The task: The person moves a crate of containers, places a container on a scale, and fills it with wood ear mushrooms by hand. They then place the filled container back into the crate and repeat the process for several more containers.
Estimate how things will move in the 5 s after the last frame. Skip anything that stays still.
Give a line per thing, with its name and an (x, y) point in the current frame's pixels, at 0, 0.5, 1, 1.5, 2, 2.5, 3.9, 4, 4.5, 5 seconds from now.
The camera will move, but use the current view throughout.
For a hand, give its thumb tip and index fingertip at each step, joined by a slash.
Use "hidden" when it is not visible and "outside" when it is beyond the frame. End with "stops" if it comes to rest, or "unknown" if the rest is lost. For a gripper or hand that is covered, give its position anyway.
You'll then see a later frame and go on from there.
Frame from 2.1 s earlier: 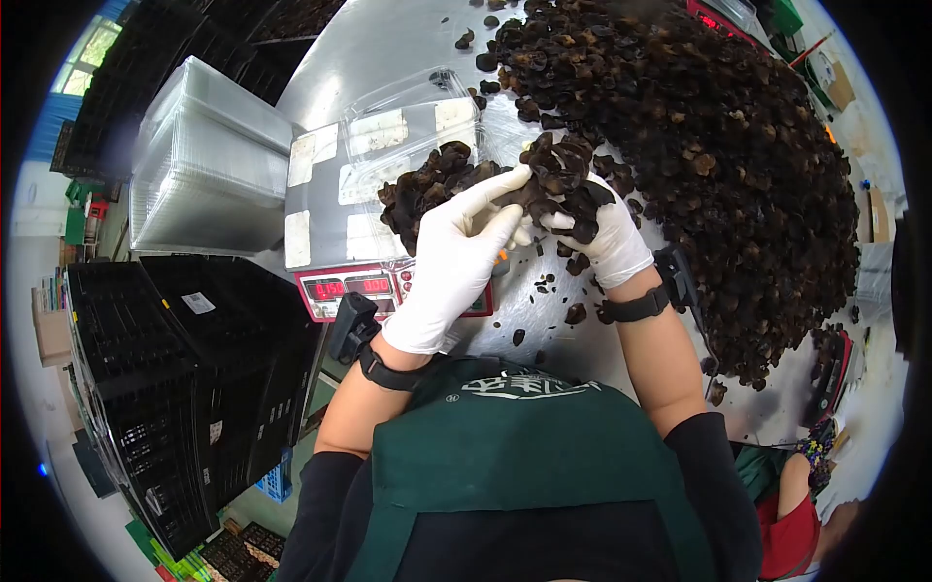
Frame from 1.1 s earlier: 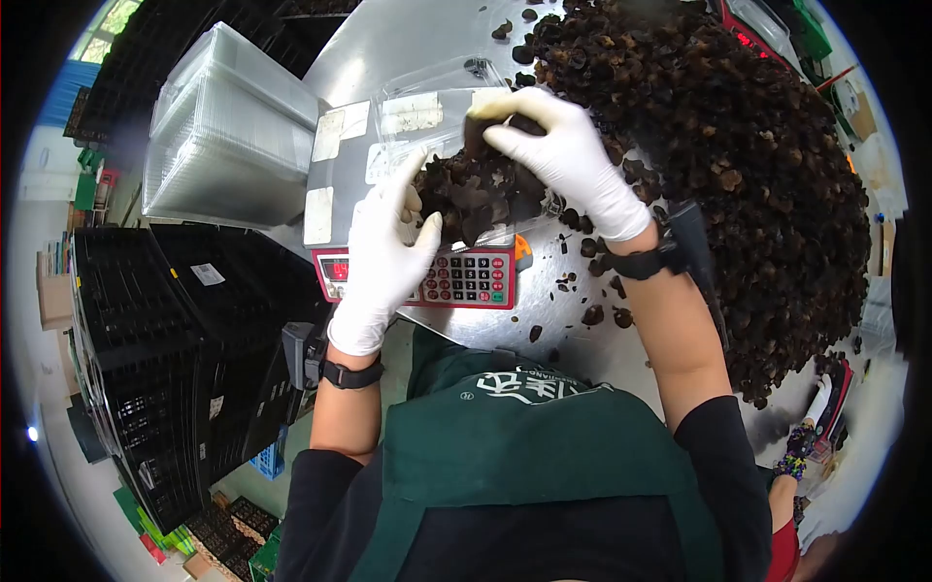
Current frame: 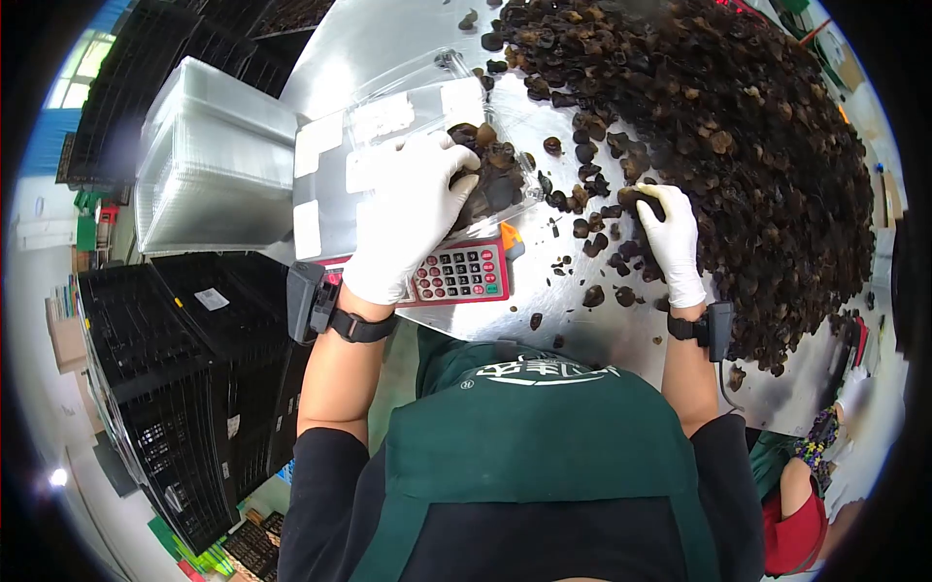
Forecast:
clear plastic clamshell container: (443, 145) (443, 145) (443, 145) (443, 145) (450, 177) (448, 178) hidden hidden hidden hidden
clear plastic clamshell container: hidden hidden hidden hidden hidden hidden hidden hidden (149, 121) (437, 163)
left hand: (471, 179)/(470, 166) (436, 202)/(435, 183) (530, 311)/(552, 289) (338, 122)/(318, 103) (343, 220)/(371, 178) (395, 266)/(361, 207) (159, 218)/(157, 210) (161, 209)/(162, 199) (136, 194)/(131, 194) (442, 228)/(453, 211)
right hand: (643, 206)/(646, 189) (630, 205)/(625, 189) (708, 274)/(690, 283) (587, 239)/(585, 221) (550, 160)/(539, 144) (529, 196)/(521, 154) (628, 269)/(609, 243) (642, 269)/(624, 247) (724, 211)/(724, 194) (739, 165)/(742, 159)

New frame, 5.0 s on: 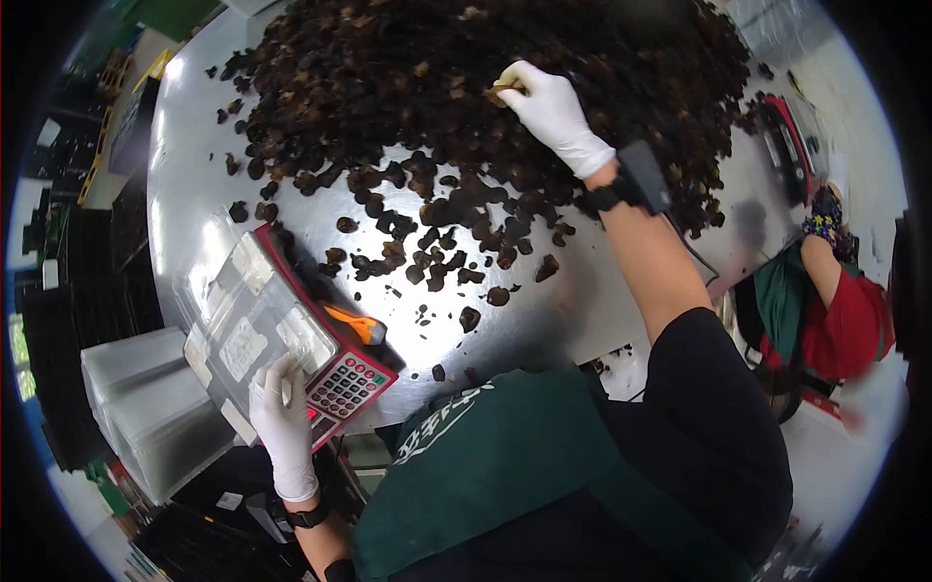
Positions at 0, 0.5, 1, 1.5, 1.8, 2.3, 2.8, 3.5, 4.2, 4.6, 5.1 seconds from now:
clear plastic clamshell container: (256, 335) (265, 326) (269, 324) (259, 320) (251, 318) (252, 312) (261, 294) stops
handful of wood ear mushrooms: hidden hidden hidden hidden (451, 179) (297, 248) (275, 315) stops
left hand: (294, 377)/(288, 363) (303, 354)/(296, 336) (305, 371)/(285, 341) (304, 374)/(278, 345) (257, 388)/(232, 368) (263, 382)/(225, 353) (266, 370)/(225, 347) (265, 370)/(240, 340) (267, 366)/(241, 338) (266, 369)/(235, 340) (474, 265)/(478, 248)
right hand: (505, 93)/(505, 83) (685, 312)/(682, 322) (553, 276)/(557, 223) (442, 233)/(424, 194) (431, 180)/(430, 166) (245, 234)/(239, 244) (290, 278)/(267, 234) (461, 186)/(439, 140) (455, 259)/(453, 245) (527, 223)/(518, 212) (553, 211)/(543, 196)

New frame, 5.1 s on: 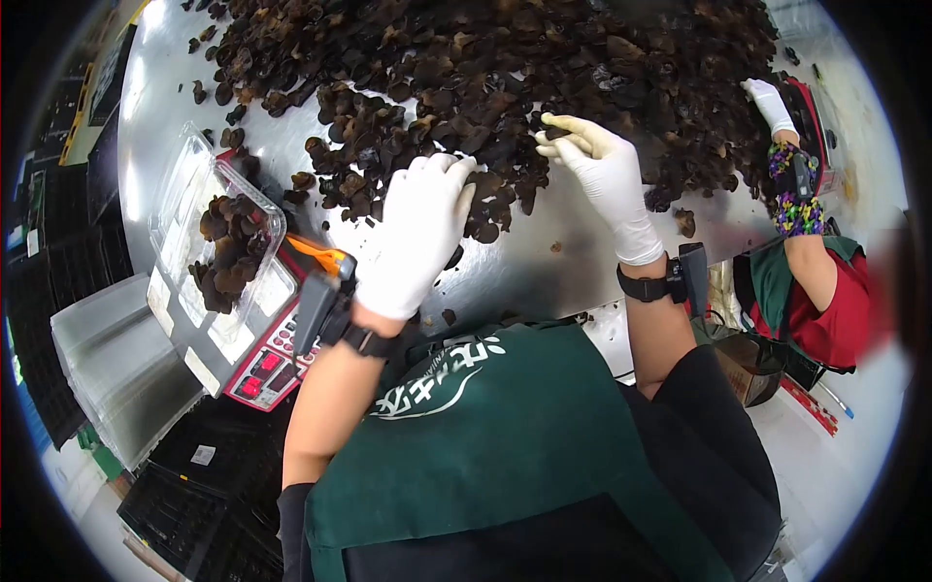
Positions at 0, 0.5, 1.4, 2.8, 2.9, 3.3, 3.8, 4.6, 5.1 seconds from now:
wood ear mushroom piece: hidden hidden (416, 243) (279, 328) (282, 323) (293, 319) (223, 296) hidden hidden
left hand: (460, 192)/(466, 172) (462, 200)/(464, 189) (399, 238)/(402, 219) (292, 339)/(277, 311) (294, 335)/(277, 304) (315, 330)/(302, 308) (221, 316)/(207, 297) (223, 260)/(208, 229) (221, 258)/(206, 246)
right hand: (558, 139)/(548, 121) outside (438, 162)/(415, 119) (232, 229)/(202, 197) (301, 196)/(278, 169) (449, 225)/(440, 206) (508, 163)/(508, 139) (474, 134)/(488, 124) (623, 258)/(639, 250)

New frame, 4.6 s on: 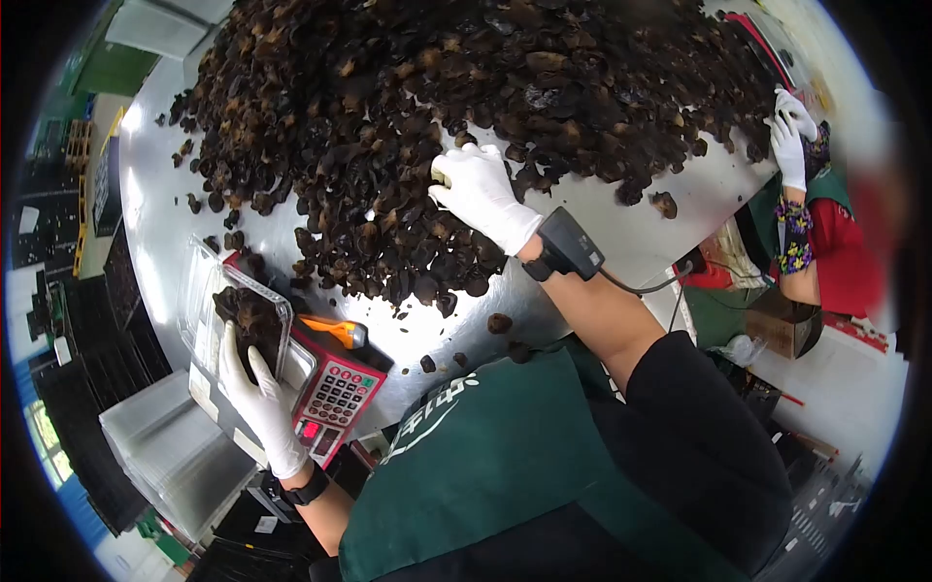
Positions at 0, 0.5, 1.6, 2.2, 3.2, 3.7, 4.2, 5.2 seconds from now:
clear plastic clamshell container: (236, 323) (236, 323) (236, 323) (236, 323) (236, 323) (236, 323) (236, 323) (206, 350)
left hand: (248, 349)/(229, 325) (246, 348)/(231, 340) (436, 347)/(410, 299) (422, 365)/(404, 322) (235, 414)/(200, 401) (221, 402)/(188, 395) (177, 410)/(159, 398) (186, 384)/(155, 376)
right hand: (434, 190)/(444, 177) (604, 261)/(618, 249) (438, 327)/(420, 323) (438, 260)/(416, 232) (218, 363)/(207, 352) (348, 256)/(306, 231) (392, 209)/(385, 199) (300, 432)/(260, 416)

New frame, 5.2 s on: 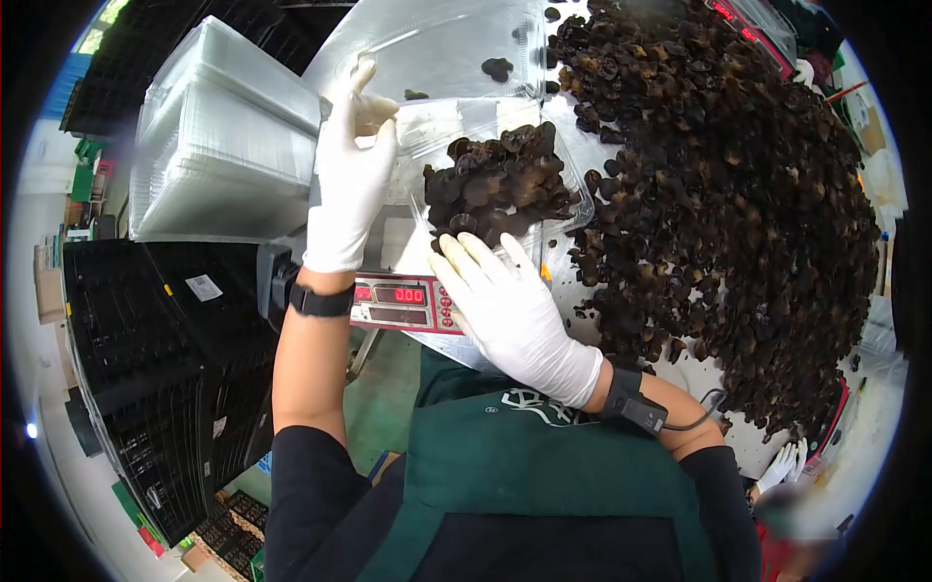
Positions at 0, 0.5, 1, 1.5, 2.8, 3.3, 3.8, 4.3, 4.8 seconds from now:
clear plastic clamshell container: (481, 143) (488, 178) (489, 168) (473, 165) (476, 159) (476, 159) (476, 159) (510, 202) (482, 225)
left hand: (393, 124)/(373, 71) (407, 210)/(407, 165) (419, 205)/(362, 147) (449, 216)/(382, 158) (456, 244)/(485, 225) (459, 245)/(488, 228) (385, 145)/(369, 119) (405, 252)/(441, 216) (415, 293)/(386, 222)
right hand: (455, 311)/(440, 253) (491, 263)/(477, 229) (509, 251)/(523, 247) (516, 237)/(519, 211) (535, 231)/(521, 224) (539, 231)/(524, 227) (581, 207)/(566, 173) (611, 198)/(596, 176) (578, 235)/(564, 230)

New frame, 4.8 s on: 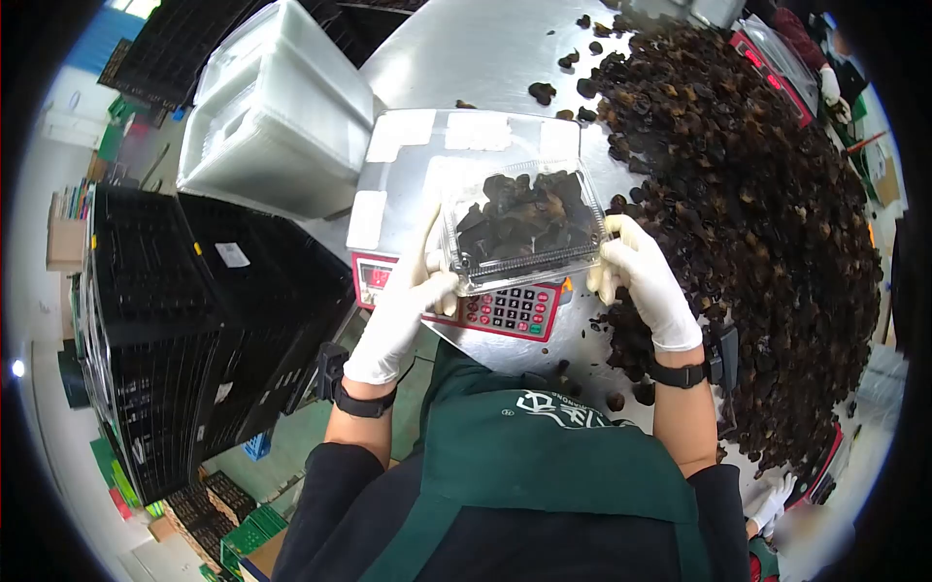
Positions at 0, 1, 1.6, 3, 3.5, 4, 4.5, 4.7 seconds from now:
clear plastic clamshell container: (521, 226) (484, 234) (487, 245) hidden hidden hidden hidden hidden
clear plastic clamshell container: hidden hidden hidden hidden (249, 67) (232, 42) (539, 203) (546, 209)
handful of wood ear mushrooms: hidden hidden hidden hidden hidden hidden (640, 308) (661, 290)
left hand: (457, 275)/(436, 211) (420, 291)/(404, 235) (419, 325)/(387, 254) (225, 136)/(229, 133) (217, 136)/(218, 131) (231, 119)/(226, 107) (537, 295)/(555, 261) (519, 291)/(527, 246)
right hand: (605, 243)/(592, 239) (565, 266)/(556, 258) (577, 290)/(571, 270) (651, 378)/(638, 365) (710, 370)/(718, 358) (636, 324)/(661, 281) (628, 332)/(632, 305) (661, 305)/(666, 290)

